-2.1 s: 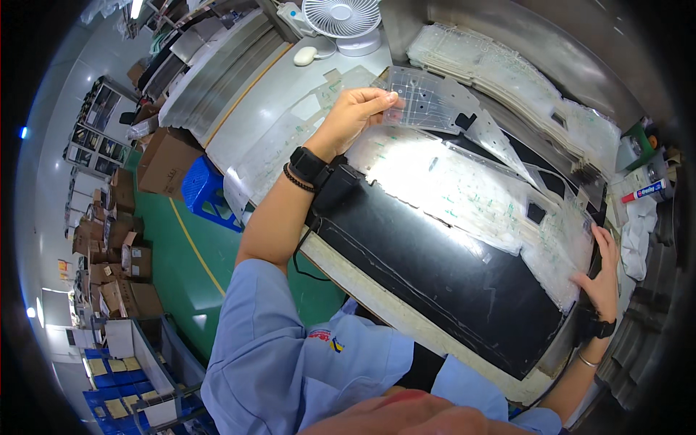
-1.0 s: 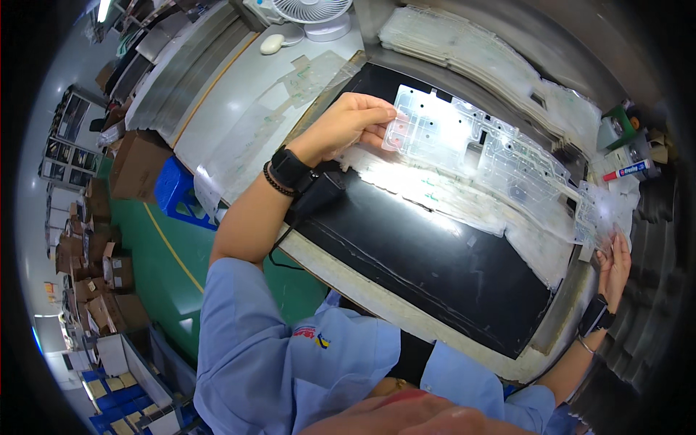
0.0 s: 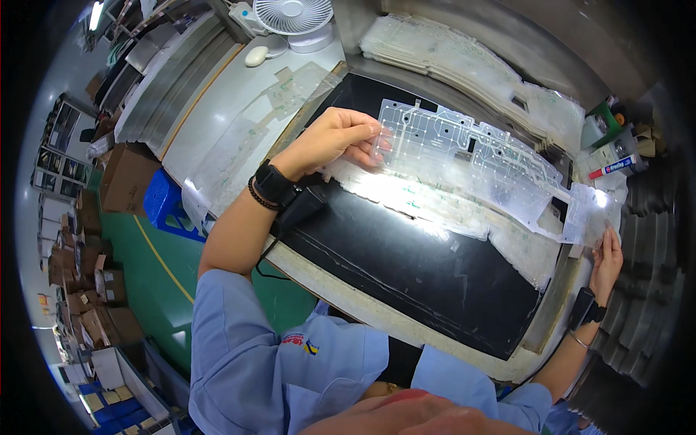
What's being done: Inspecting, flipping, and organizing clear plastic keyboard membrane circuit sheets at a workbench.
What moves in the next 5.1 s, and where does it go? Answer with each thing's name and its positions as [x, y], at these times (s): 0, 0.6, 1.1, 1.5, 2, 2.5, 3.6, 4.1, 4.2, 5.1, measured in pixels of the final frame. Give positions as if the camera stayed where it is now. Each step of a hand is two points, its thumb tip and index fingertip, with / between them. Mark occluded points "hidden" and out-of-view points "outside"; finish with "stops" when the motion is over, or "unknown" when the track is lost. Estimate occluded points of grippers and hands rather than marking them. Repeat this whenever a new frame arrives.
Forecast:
clear keyboard membrane sheet: [496, 169] [492, 162] [490, 170] [489, 172] [480, 182] [470, 176] [469, 175] [479, 183] stops
left hand: [377, 126]/[388, 135] [364, 119]/[371, 129] [370, 127]/[377, 136] [372, 127]/[379, 136] [374, 134]/[378, 140] [375, 142]/[383, 129] [380, 139]/[387, 126] [380, 141]/[386, 131] [377, 142]/[383, 132] [375, 134]/[385, 123]
right hand: [607, 235]/[607, 223] [610, 241]/[608, 233] [604, 238]/[601, 230] [603, 238]/[601, 231] [515, 151]/[513, 136] [455, 140]/[455, 131] [454, 141]/[451, 133] [540, 119]/[536, 119] [567, 157]/[567, 150] [589, 249]/[590, 239]

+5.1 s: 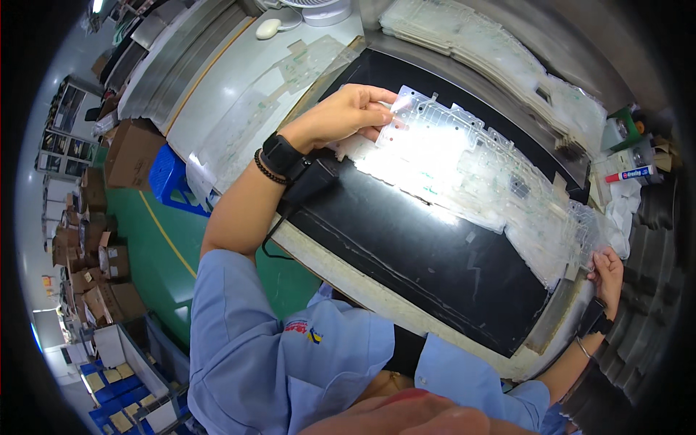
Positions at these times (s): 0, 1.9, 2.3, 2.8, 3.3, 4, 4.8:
clear keyboard membrane sheet: [500, 174] [455, 127] [457, 129] [462, 129] [510, 67] [508, 58] [508, 58]
clear keyboard membrane sheet: hidden hidden hidden hidden [464, 177] [467, 172] [486, 158]
left hand: [394, 114]/[404, 103] [326, 60]/[332, 46] [329, 61]/[334, 46] [329, 57]/[334, 42] [333, 34]/[327, 16] [363, 116]/[364, 90] [364, 78]/[372, 61]
right hand: [599, 255]/[600, 243] [581, 246]/[578, 225] [581, 248]/[579, 227] [583, 243]/[579, 224] [608, 170]/[607, 159] [563, 230]/[577, 221] [593, 218]/[605, 201]

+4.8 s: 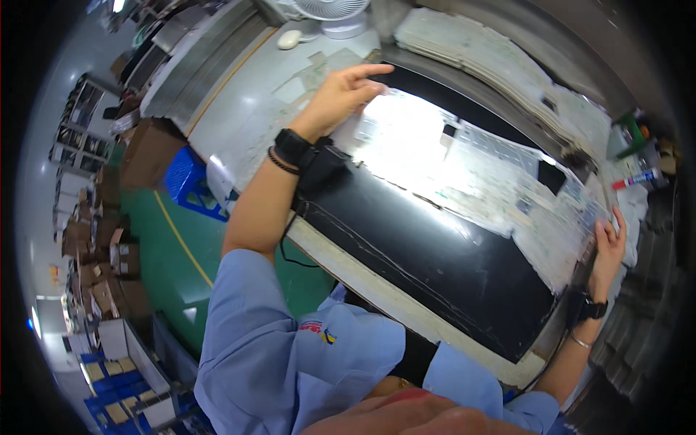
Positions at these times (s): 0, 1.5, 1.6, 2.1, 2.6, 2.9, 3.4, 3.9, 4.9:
clear keyboard membrane sheet: [495, 165] [519, 151] [515, 147] [500, 135] [482, 131] [480, 138] [482, 139] [469, 133] [472, 162]
left hand: [379, 88]/[387, 72] [398, 102]/[407, 111] [395, 99]/[404, 108] [367, 76]/[376, 83] [342, 65]/[350, 69] [340, 66]/[347, 71] [339, 65]/[345, 70] [340, 65]/[346, 68] [341, 57]/[346, 59]
right hand: [600, 224]/[612, 207] [623, 240]/[622, 229] [622, 238]/[621, 228] [609, 234]/[606, 221] [593, 238]/[592, 220] stops

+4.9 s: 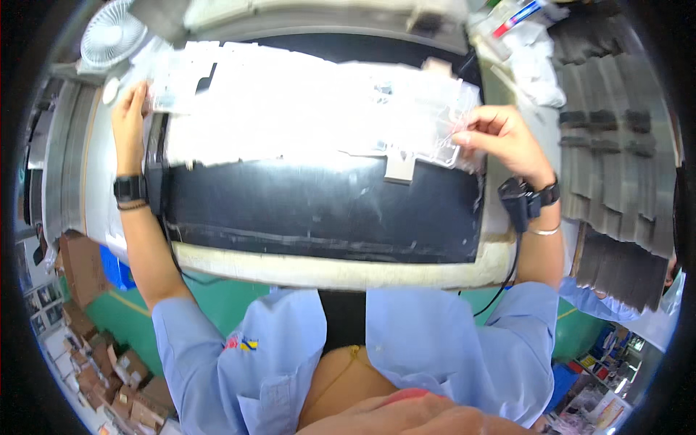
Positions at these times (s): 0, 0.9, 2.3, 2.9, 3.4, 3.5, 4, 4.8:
clear keyboard membrane sheet: [306, 130] [306, 130] [302, 91] [307, 96] [311, 85] [319, 55] [304, 90] [310, 96]

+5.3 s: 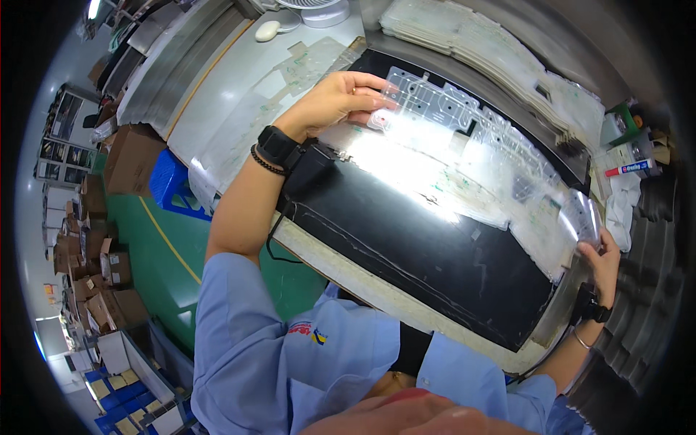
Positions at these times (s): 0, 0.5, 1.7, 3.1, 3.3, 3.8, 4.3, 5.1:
clear keyboard membrane sheet: [497, 152] [502, 138] [482, 126] [458, 111] [456, 110] [461, 112] [503, 63] [508, 61]
clear keyboard membrane sheet: hidden [469, 186] [469, 186] [469, 186] [469, 186] [469, 186] [469, 186] [482, 176]
left hand: [383, 100]/[394, 91] [370, 82]/[376, 73] [346, 63]/[350, 54] [325, 57]/[327, 48] [322, 55]/[324, 45] [326, 54]/[327, 44] [336, 35]/[324, 15] [367, 108]/[363, 93]
right hand: [582, 248]/[593, 222] [604, 228]/[610, 217] [597, 229]/[591, 215] [585, 235]/[582, 216] [587, 232]/[583, 213] [586, 232]/[582, 214] [612, 166]/[610, 157] [570, 228]/[578, 221]

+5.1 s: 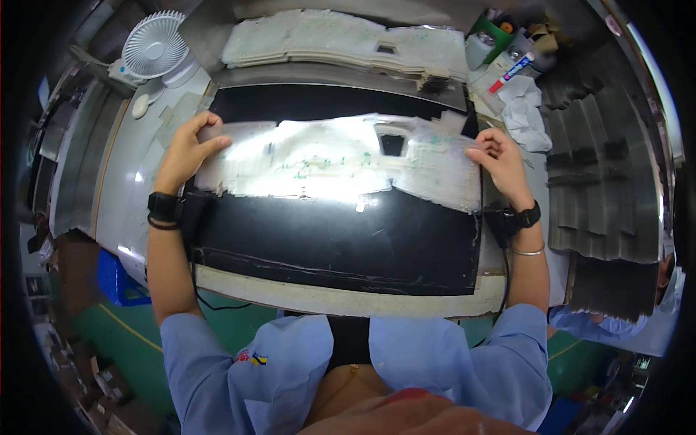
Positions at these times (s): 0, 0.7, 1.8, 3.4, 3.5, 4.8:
clear keyboard membrane sheet: [339, 152] [349, 135] [363, 111] [318, 113] [319, 113] [340, 32]
left hand: [227, 142]/[220, 130] [217, 119]/[218, 92] [229, 123]/[241, 125] [181, 112]/[190, 111] [181, 112]/[190, 111] [207, 124]/[199, 94]
right hand: [469, 155]/[475, 145] [497, 133]/[495, 117] [520, 133]/[514, 124] [478, 152]/[470, 135] [479, 151]/[471, 134] [477, 64]/[477, 56]

